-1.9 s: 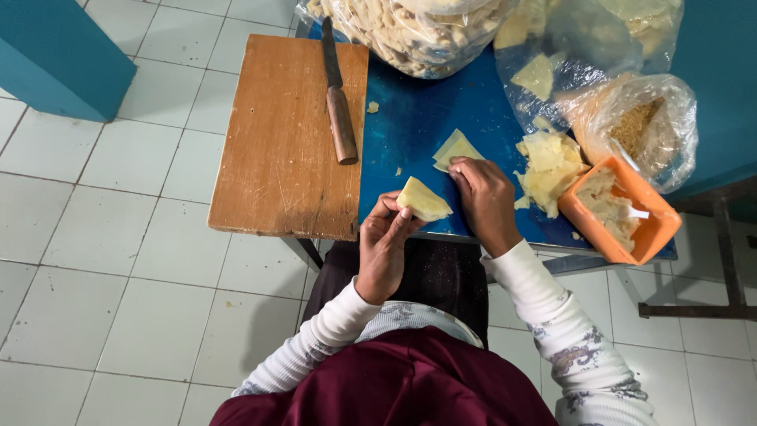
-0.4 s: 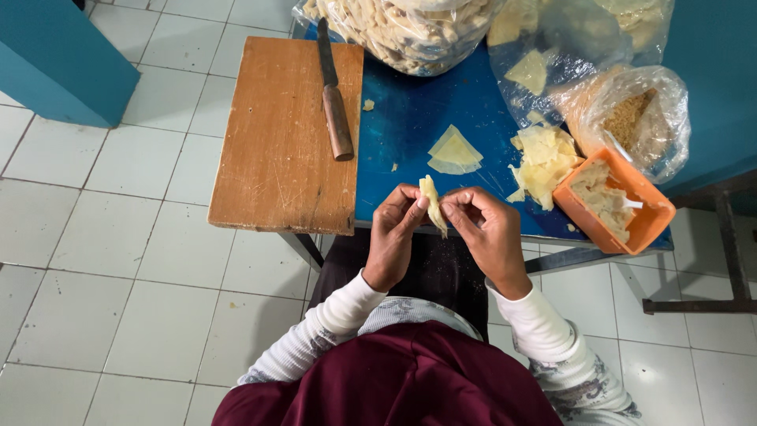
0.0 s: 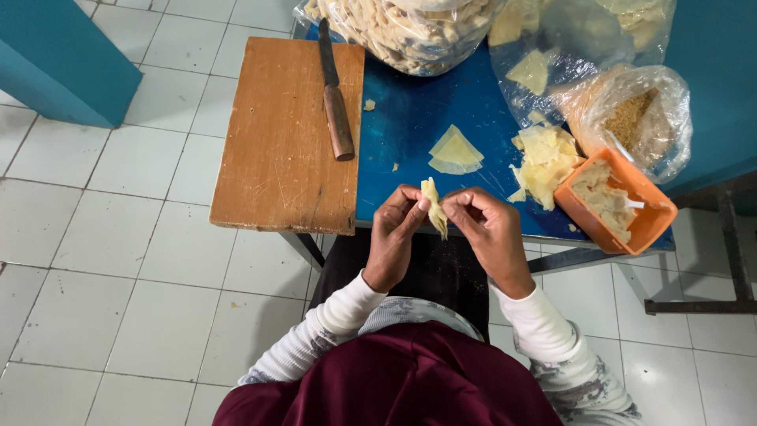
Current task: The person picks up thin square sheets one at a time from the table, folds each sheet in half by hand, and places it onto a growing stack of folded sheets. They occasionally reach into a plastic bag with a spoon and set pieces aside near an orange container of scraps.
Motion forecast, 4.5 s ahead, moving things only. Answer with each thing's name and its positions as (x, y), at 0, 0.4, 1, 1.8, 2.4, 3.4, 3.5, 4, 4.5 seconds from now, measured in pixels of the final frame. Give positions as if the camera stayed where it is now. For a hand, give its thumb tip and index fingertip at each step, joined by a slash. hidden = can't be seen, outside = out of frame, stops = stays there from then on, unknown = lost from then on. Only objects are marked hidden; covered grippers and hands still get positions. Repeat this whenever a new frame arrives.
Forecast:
bunch of yellow pastry wrappers: (434, 206) (434, 207) (435, 210) (436, 215) (419, 206) (415, 203) (417, 202) (425, 206) (426, 207)
thin yellow pastry wrapper: hidden hidden hidden hidden (457, 192) (448, 170) stops
left hand: (425, 199)/(428, 203) (438, 213)/(426, 202) (443, 213)/(425, 200) (438, 211)/(429, 209) (412, 197)/(410, 190) (404, 194)/(401, 195) (406, 193)/(403, 196) (419, 198)/(419, 197) (417, 202)/(417, 196)
right hand: (445, 205)/(445, 206) (451, 206)/(447, 211) (459, 207)/(450, 210) (452, 210)/(446, 217) (477, 199)/(465, 192) (452, 180)/(451, 167) (447, 183)/(448, 168) (447, 196)/(446, 196) (480, 183)/(477, 181)

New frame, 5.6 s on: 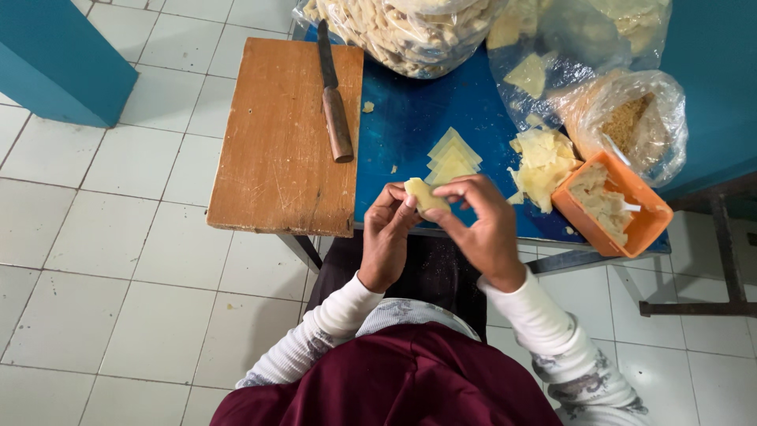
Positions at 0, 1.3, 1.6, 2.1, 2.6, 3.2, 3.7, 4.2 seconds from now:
bunch of yellow pastry wrappers: (425, 198) (421, 209) (412, 203) (414, 198) (427, 200) (420, 210) (406, 208) (403, 203)
thin yellow pastry wrapper: hidden (454, 195) (484, 158) (455, 182) (455, 177) hidden hidden hidden
thin yellow pastry wrapper: hidden hidden hidden hidden hidden (464, 189) (477, 176) (452, 190)
left hand: (410, 197)/(412, 202) (412, 201)/(407, 198) (403, 200)/(396, 197) (391, 198)/(398, 195) (418, 200)/(423, 203) (413, 202)/(402, 201) (401, 206)/(384, 191) (393, 205)/(376, 181)
right hand: (433, 207)/(441, 191) (475, 192)/(470, 192) (492, 162)/(489, 162) (457, 202)/(455, 195) (431, 205)/(437, 198) (488, 181)/(482, 180) (490, 168)/(486, 167) (467, 189)/(462, 185)

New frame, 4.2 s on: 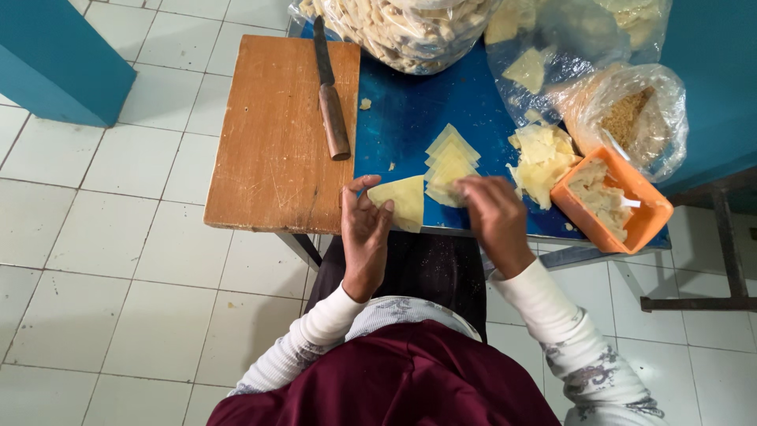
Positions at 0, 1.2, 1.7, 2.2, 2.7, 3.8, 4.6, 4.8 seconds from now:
bunch of yellow pastry wrappers: (402, 200) (456, 192) stops
left hand: (392, 202)/(375, 178) (447, 216)/(453, 195) (443, 223)/(446, 200) (439, 222)/(444, 202) (438, 222)/(445, 202) (440, 225)/(441, 198) (447, 218)/(441, 190) (450, 214)/(440, 194)
right hand: (466, 186)/(461, 181) (579, 61)/(582, 42) (597, 202)/(596, 181) (584, 234)/(601, 221) (575, 233)/(597, 219) (570, 230)/(559, 201) (492, 195)/(449, 170) (492, 181)/(450, 155)

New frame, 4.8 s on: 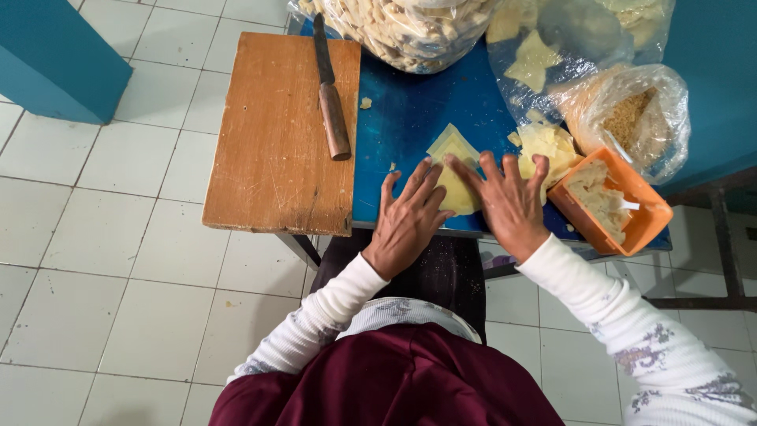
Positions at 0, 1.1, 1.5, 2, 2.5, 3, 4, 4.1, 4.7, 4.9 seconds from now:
left hand: (450, 214)/(440, 194) (461, 215)/(443, 184) (456, 216)/(437, 187) (448, 214)/(436, 190) (449, 216)/(439, 190) (444, 211)/(435, 190) (439, 207)/(432, 189) stops
right hand: (492, 181)/(450, 155) (504, 130)/(469, 115) (573, 229)/(579, 204) (519, 211)/(515, 182) (496, 181)/(470, 156) (606, 248)/(582, 225) (608, 150)/(620, 140) (609, 151)/(620, 141) (642, 159)/(639, 154) (641, 165)/(636, 157)

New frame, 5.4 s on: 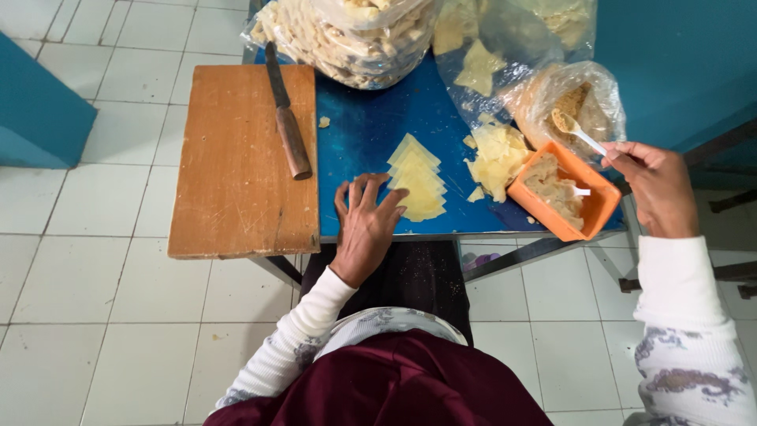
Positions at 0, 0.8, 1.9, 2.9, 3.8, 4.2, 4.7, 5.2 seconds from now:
bunch of yellow pastry wrappers: (421, 201) (421, 201) (422, 199) (419, 195) (420, 193) (419, 193) (419, 191) (417, 186)
white plastic spoon: (580, 133) (436, 209) (584, 107) stops
left hand: (400, 211)/(404, 193) (402, 209)/(400, 206) (413, 216)/(410, 206) (410, 198)/(411, 199) (412, 195)/(410, 194) (410, 192)/(411, 191) (419, 200)/(414, 192) (414, 198)/(408, 183)
right hand: (609, 152)/(602, 146) (475, 220)/(463, 209) (448, 230)/(449, 212) (428, 201)/(424, 194) (425, 196)/(424, 188) (424, 201)/(426, 195) (424, 198)/(428, 193) (439, 203)/(425, 178)

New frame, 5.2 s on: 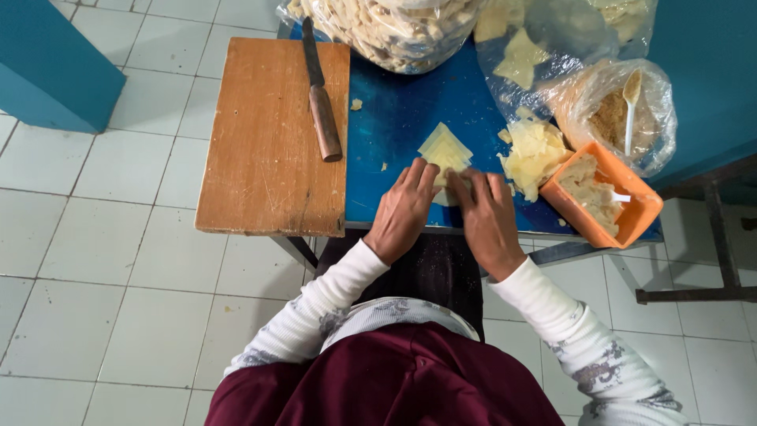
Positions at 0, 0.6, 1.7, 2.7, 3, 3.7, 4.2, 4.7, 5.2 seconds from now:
bunch of yellow pastry wrappers: (445, 178) (442, 171) (478, 154) outside hidden hidden hidden hidden hidden
white plastic spoon: (630, 108) (630, 108) (630, 108) hidden hidden (622, 107) (619, 138) (626, 136) (480, 169)
left hand: (438, 189)/(434, 173) (438, 214)/(440, 191) (444, 199)/(441, 170) (444, 181)/(424, 147) (437, 190)/(415, 168) (427, 187)/(420, 183) (425, 190)/(425, 179) (422, 189)/(420, 171) (424, 187)/(422, 168)
right hand: (462, 197)/(452, 170) (463, 174)/(450, 141) (495, 149)/(490, 109) (582, 6)/(591, 4) outside (616, 126)/(625, 130) (646, 148)/(644, 154) (651, 147)/(648, 146) (509, 170)/(503, 166)

